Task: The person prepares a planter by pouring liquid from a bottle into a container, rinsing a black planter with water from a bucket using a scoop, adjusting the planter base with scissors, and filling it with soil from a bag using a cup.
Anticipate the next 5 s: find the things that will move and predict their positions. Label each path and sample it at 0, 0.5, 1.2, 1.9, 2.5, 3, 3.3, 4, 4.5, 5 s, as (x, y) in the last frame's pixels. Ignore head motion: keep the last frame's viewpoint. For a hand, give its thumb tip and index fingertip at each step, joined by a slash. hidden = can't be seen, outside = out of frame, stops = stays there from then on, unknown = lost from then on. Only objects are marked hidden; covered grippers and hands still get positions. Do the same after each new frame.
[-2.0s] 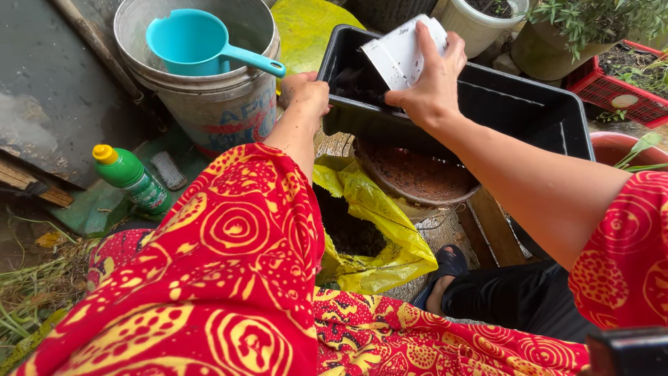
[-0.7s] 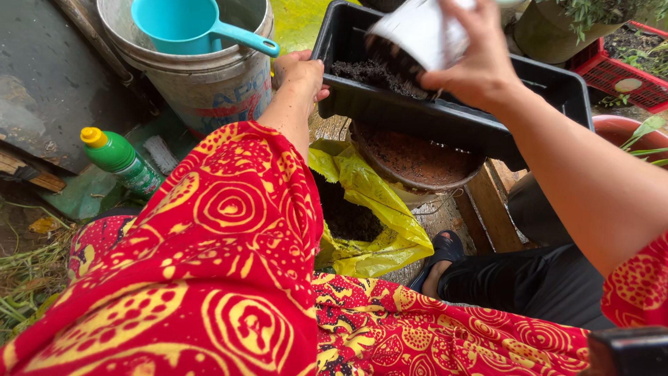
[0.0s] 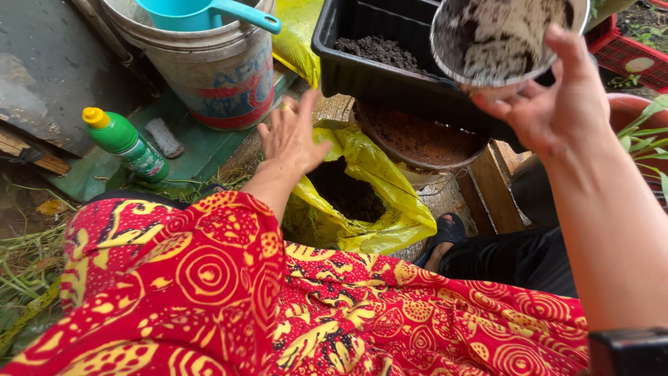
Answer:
white plastic cup: (506, 40) (346, 174) (353, 176) (359, 190) (397, 223) (354, 181) (331, 154) (349, 181) (322, 157) (319, 160)
open yellow plastic bag of soil: (355, 192) (331, 183) (334, 167) (349, 180) (345, 206) (352, 179) (334, 175) (329, 177) (326, 168) (323, 164)
left hand: (323, 150)/(313, 96) (300, 116)/(299, 109) (305, 88)/(301, 88) (308, 121)/(308, 112) (353, 211)/(351, 230) (329, 112)/(315, 106) (310, 132)/(267, 117) (316, 185)/(307, 199) (287, 182)/(288, 187) (285, 181)/(289, 185)
right hand: (545, 38)/(529, 34) (350, 207)/(359, 145) (341, 192)/(369, 152) (348, 203)/(383, 167) (384, 214)/(434, 199) (348, 217)/(366, 159) (335, 193)/(320, 138) (339, 209)/(341, 163) (334, 173)/(301, 148) (325, 180)/(309, 156)

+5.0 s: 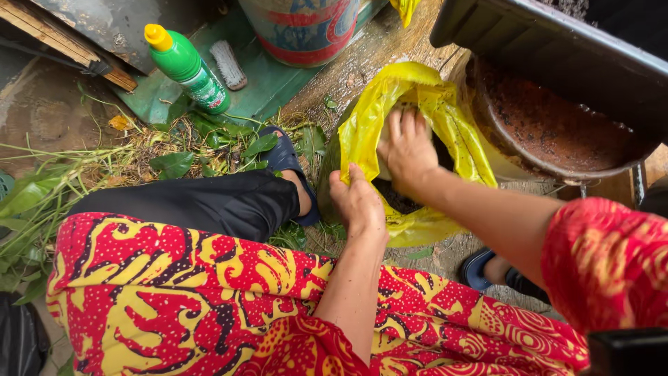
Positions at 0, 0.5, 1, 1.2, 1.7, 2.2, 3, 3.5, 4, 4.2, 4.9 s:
white plastic cup: (395, 144) (393, 160) (394, 187) (394, 186) (426, 180) (456, 202) outside outside outside outside outside
open yellow plastic bag of soil: (405, 159) (401, 162) (405, 167) (409, 172) (427, 192) (423, 200) (477, 216) stops
left hand: (351, 166)/(354, 170) (346, 171)/(342, 172) (359, 167)/(354, 166) (349, 164)/(350, 167) (358, 157)/(343, 162) (360, 156)/(351, 162) (479, 17)/outside (446, 9)/(440, 4) (443, 11)/outside stops
right hand: (395, 170)/(383, 137) (395, 197)/(384, 144) (395, 205)/(388, 164) (409, 197)/(394, 168) (468, 186)/(457, 190) (504, 220)/(465, 196) outside outside outside (653, 33)/outside outside

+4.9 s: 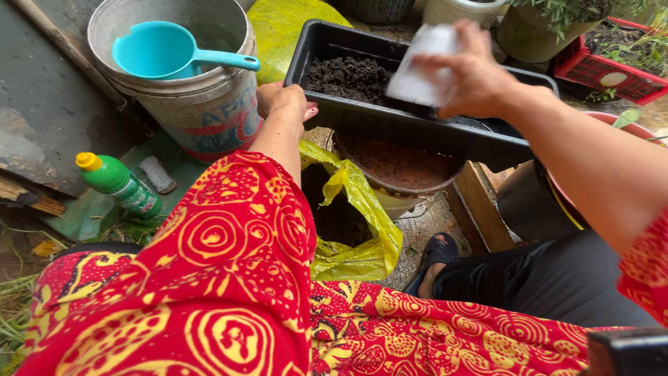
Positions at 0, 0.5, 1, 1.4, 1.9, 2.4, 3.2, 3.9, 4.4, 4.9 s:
white plastic cup: (428, 69) (520, 60) (329, 209) (316, 183) (304, 199) (291, 220) (294, 217) (304, 226) (334, 220) (359, 213)
open yellow plastic bag of soil: (344, 214) (344, 214) (323, 216) (308, 211) (299, 207) (302, 212) (305, 214) (313, 215) (321, 209) (325, 210)
left hand: (293, 93)/(295, 84) (285, 131)/(249, 116) (275, 224)/(270, 212) (267, 218)/(270, 212) (263, 208)/(271, 201) (258, 213)/(268, 205) (266, 219)/(262, 209) (263, 214)/(262, 208) (283, 201)/(282, 205) (286, 198)/(278, 194)
right hand: (449, 118)/(416, 64) (519, 61)/(565, 18) (341, 217)/(343, 175) (289, 201)/(326, 165) (292, 222)/(286, 198) (301, 235)/(274, 205) (304, 242)/(285, 199) (312, 222)/(301, 208) (359, 215)/(358, 215) (390, 221)/(360, 207)

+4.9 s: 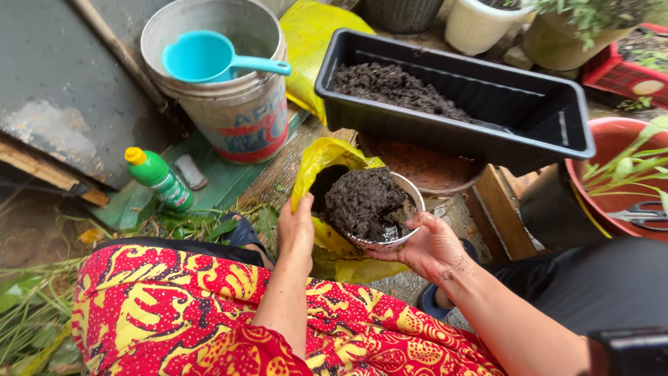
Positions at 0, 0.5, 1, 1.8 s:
white plastic cup: (379, 211) (513, 110) (586, 59) (560, 49)
open yellow plastic bag of soil: (344, 209) (376, 212) stops
left hand: (308, 195)/(300, 192) (362, 142)/(352, 112) (412, 119)/(421, 101) (397, 115)/(409, 114)
right hand: (410, 219)/(380, 206) (576, 104)/(510, 92) (578, 66)/(624, 19) (547, 89)/(581, 15)

